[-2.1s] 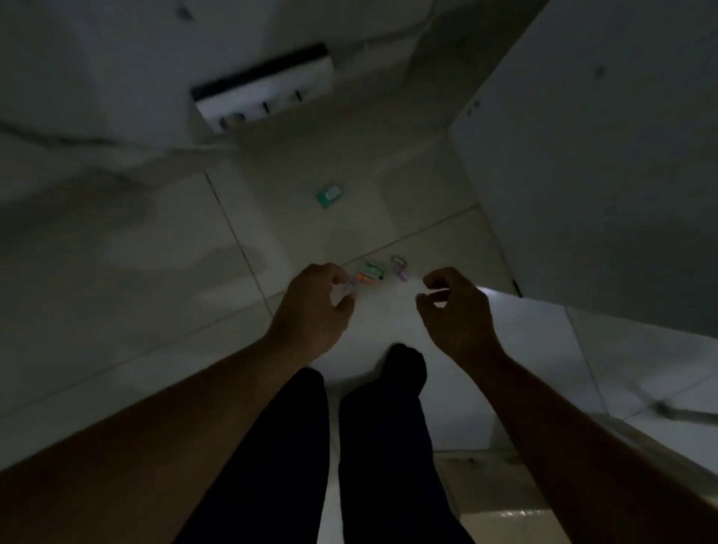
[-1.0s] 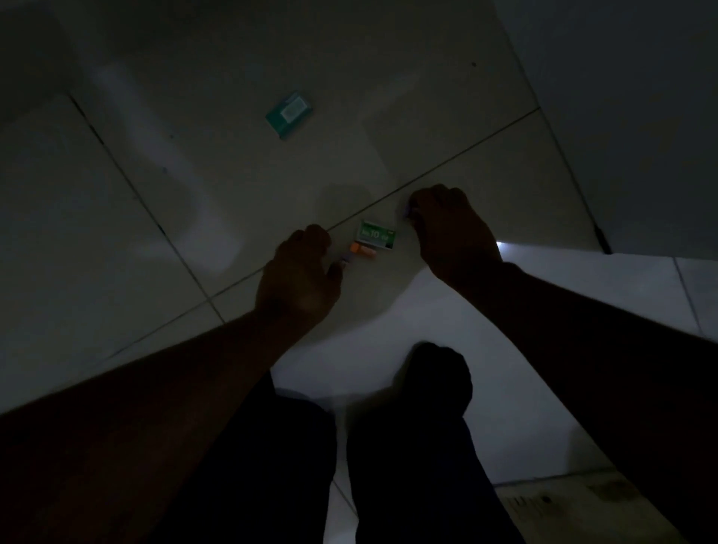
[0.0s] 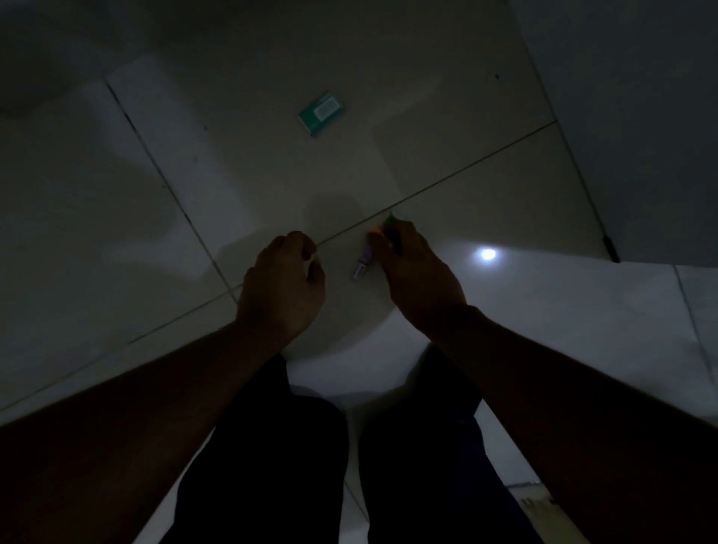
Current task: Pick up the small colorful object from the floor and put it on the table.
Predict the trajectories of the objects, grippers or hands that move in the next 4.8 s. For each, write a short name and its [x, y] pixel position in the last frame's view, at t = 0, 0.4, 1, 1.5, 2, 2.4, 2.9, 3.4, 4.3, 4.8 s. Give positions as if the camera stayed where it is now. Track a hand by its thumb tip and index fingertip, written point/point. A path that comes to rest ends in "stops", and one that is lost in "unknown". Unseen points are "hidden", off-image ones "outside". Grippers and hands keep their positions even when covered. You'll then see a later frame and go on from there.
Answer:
small teal box with white label: [320, 113] [320, 113] [320, 113] [320, 113] [351, 149] [379, 176] [370, 153] [347, 95] hidden hidden
small green staple box: [390, 223] [390, 223] [390, 223] [390, 223] [390, 223] [396, 176] [393, 153] [386, 87] hidden hidden
bunch of small purple and orange batteries: [370, 249] [366, 256] [351, 271] [396, 237] [410, 203] [428, 180] [469, 200] [577, 128] hidden hidden
left hand: [315, 262]/[312, 256] [311, 262]/[305, 257] [295, 247]/[292, 239] [325, 170]/[307, 136] [360, 160]/[334, 116] [389, 187]/[375, 152] [399, 188]/[393, 162] [385, 103]/[348, 58] unknown
right hand: [386, 259]/[374, 227] [381, 264]/[378, 222] [361, 295]/[345, 262] [407, 248]/[400, 232] [405, 203]/[403, 203] [417, 181]/[415, 173] [449, 206]/[448, 204] [511, 161]/[534, 140] unknown

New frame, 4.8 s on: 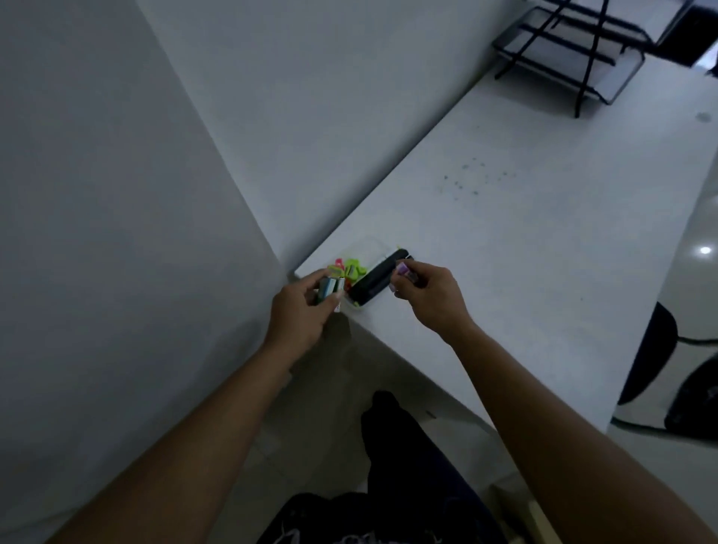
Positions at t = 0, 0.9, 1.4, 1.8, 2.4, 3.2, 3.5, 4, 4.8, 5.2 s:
small teal box with white label: [328, 288] [321, 232] [320, 235] [318, 236] [316, 237] [318, 240] [318, 242] stops
small green staple box: [340, 289] [331, 227] [329, 230] [328, 230] [326, 231] [327, 234] [327, 236] [329, 237] stops
bunch of small purple and orange batteries: [405, 273] [369, 240] [367, 245] [370, 248] [366, 242] [366, 244] [364, 246] [365, 247] [366, 252] [358, 252]
left hand: [341, 293]/[333, 270] [335, 232]/[322, 222] [333, 234]/[320, 224] [331, 236]/[319, 226] [328, 236]/[316, 227] [329, 239]/[319, 229] [329, 242]/[318, 232] stops
right hand: [393, 274]/[390, 279] [363, 242]/[361, 237] [367, 247]/[362, 242] [371, 247]/[365, 245] [369, 241]/[365, 240] [369, 240]/[365, 241] [368, 243]/[366, 246] [367, 247]/[368, 249] [369, 249]/[364, 247] [357, 249]/[361, 249]

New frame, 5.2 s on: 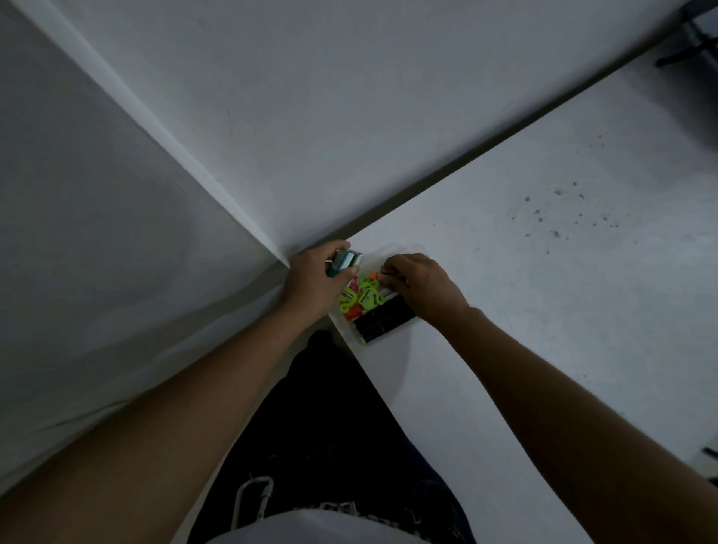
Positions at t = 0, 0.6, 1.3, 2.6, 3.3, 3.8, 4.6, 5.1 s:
small teal box with white label: [340, 261] [340, 260] [340, 259] [341, 261] [359, 253] [411, 264] [395, 283] [401, 275]
small green staple box: [355, 259] [354, 258] [355, 259] [356, 259] [373, 253] [430, 257] [408, 270] hidden
left hand: [354, 265]/[347, 241] [353, 263]/[348, 241] [355, 264]/[348, 241] [355, 265]/[350, 242] [373, 261]/[362, 226] [400, 271]/[394, 246] [401, 295]/[379, 281] [390, 273]/[382, 267]
right hand: [382, 274]/[387, 271] [394, 281]/[381, 267] [409, 264]/[402, 258] [388, 284]/[386, 269] [407, 251]/[404, 242] [425, 257]/[422, 244] [418, 269]/[416, 254] [416, 267]/[415, 257]

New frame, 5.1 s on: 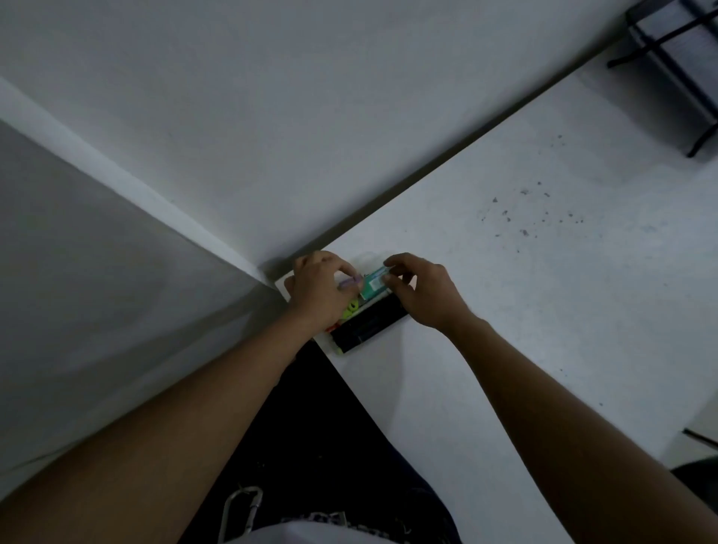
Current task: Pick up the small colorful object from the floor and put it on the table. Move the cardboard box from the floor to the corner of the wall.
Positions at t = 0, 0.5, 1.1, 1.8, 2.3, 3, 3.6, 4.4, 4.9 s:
left hand: [363, 282]/[355, 277] [330, 285]/[308, 277] [330, 304]/[313, 289] outside/[467, 483] outside outside outside outside outside
right hand: [388, 274]/[387, 264] [392, 274]/[400, 262] [427, 304]/[435, 291] outside/[515, 527] outside outside outside outside outside

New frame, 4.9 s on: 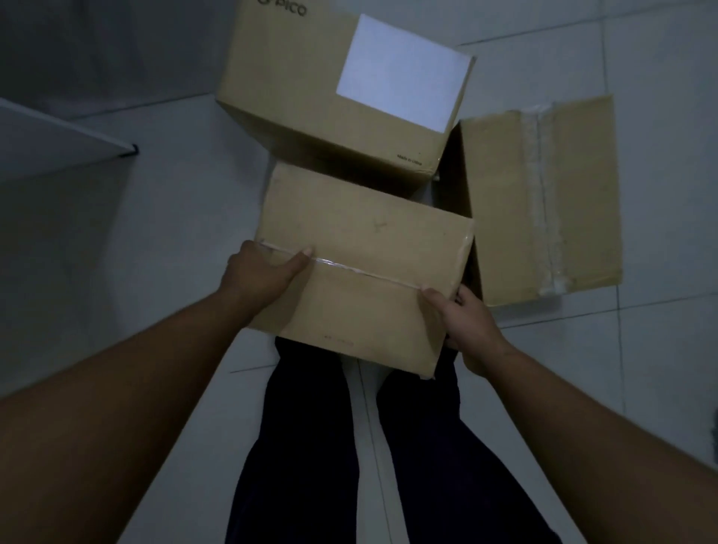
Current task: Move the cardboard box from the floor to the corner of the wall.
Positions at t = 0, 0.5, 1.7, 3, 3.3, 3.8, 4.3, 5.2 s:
plain cardboard box with thin taped seam: [359, 270] [336, 337] hidden outside outside outside outside outside
left hand: [316, 242]/[273, 246] outside/[67, 474] unknown
right hand: [423, 286]/[431, 283] [580, 404]/[607, 327] unknown

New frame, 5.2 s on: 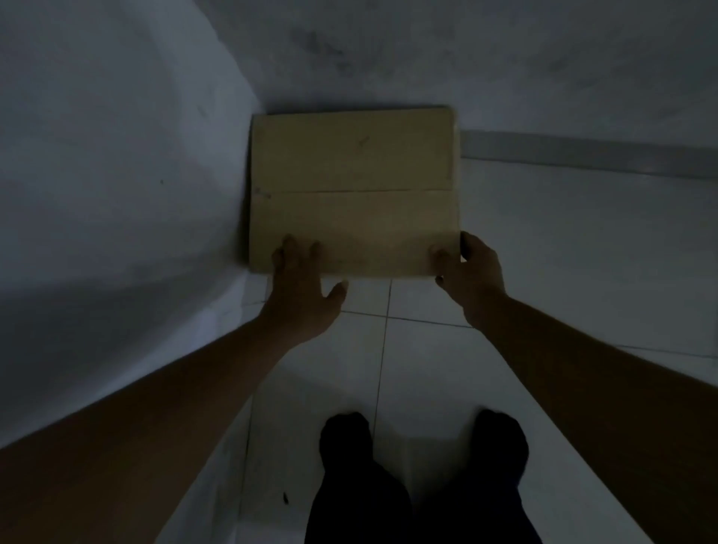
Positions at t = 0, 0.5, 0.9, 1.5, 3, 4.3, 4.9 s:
plain cardboard box with thin taped seam: [353, 192] [350, 192] [347, 184] [514, 143] hidden hidden hidden
left hand: [344, 278]/[314, 238] [348, 288]/[331, 236] [331, 272]/[309, 226] outside/[671, 252] unknown
right hand: [433, 243]/[444, 232] [431, 255]/[442, 245] [421, 269]/[439, 248] outside unknown

